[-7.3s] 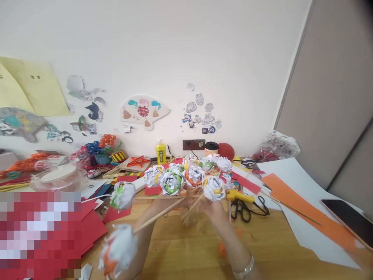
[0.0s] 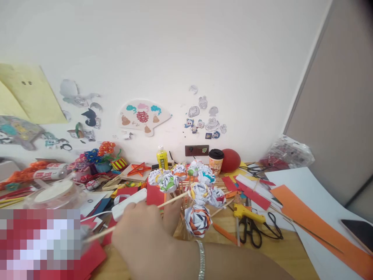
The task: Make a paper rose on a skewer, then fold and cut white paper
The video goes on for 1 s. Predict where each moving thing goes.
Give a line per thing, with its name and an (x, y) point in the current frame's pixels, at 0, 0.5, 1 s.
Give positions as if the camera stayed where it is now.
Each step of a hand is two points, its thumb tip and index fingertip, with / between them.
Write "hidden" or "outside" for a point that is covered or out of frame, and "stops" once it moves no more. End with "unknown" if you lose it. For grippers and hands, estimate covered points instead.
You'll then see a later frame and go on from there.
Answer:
bunch of paper roses on skewers: (189, 190) (185, 192) (188, 197)
green and white paper rose on a skewer: (161, 171) (182, 132) (182, 176)
left hand: (182, 192)/(185, 191) (182, 193)/(179, 187) (185, 201)/(184, 196)

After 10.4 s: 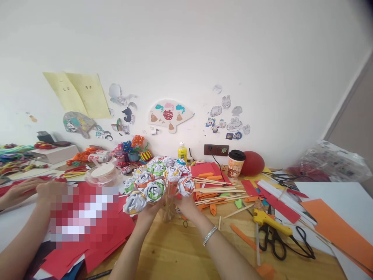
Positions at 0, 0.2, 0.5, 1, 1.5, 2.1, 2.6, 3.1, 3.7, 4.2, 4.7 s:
narrow orange paper strip: (244, 236) (244, 236) (244, 236) (244, 236) (244, 236) (244, 236) (244, 236) (237, 238) hidden hidden (263, 219)
right hand: (170, 193)/(167, 186) (169, 191)/(168, 183) (169, 191)/(169, 181) (169, 195)/(168, 186) (169, 191)/(167, 185) (169, 193)/(169, 184) (185, 207)/(184, 191) (239, 246)/(230, 228) (233, 226)/(221, 218) (229, 225)/(218, 220) (250, 209)/(250, 195)

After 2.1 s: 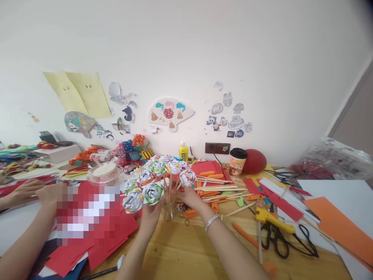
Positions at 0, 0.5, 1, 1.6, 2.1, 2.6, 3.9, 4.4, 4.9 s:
narrow orange paper strip: (245, 234) (245, 234) (240, 237) hidden hidden (266, 218) (252, 243) (249, 227) (246, 229)
wide orange paper scrap: (269, 269) (269, 269) (269, 269) (269, 269) (269, 269) (269, 269) (242, 243) (244, 232) (244, 223)
left hand: (164, 197)/(163, 190) (163, 215)/(151, 203) (214, 241)/(217, 221) (213, 211)/(216, 208) (214, 212)/(216, 209) (210, 208)/(212, 208) (214, 207)/(212, 209) (223, 213)/(224, 216) (227, 215)/(226, 220)
right hand: (171, 191)/(170, 183) (186, 206)/(186, 190) (241, 244)/(232, 227) (235, 225)/(223, 217) (232, 223)/(220, 218) (253, 207)/(252, 194) (238, 231)/(236, 229) (237, 214)/(235, 212) (234, 216)/(232, 205)

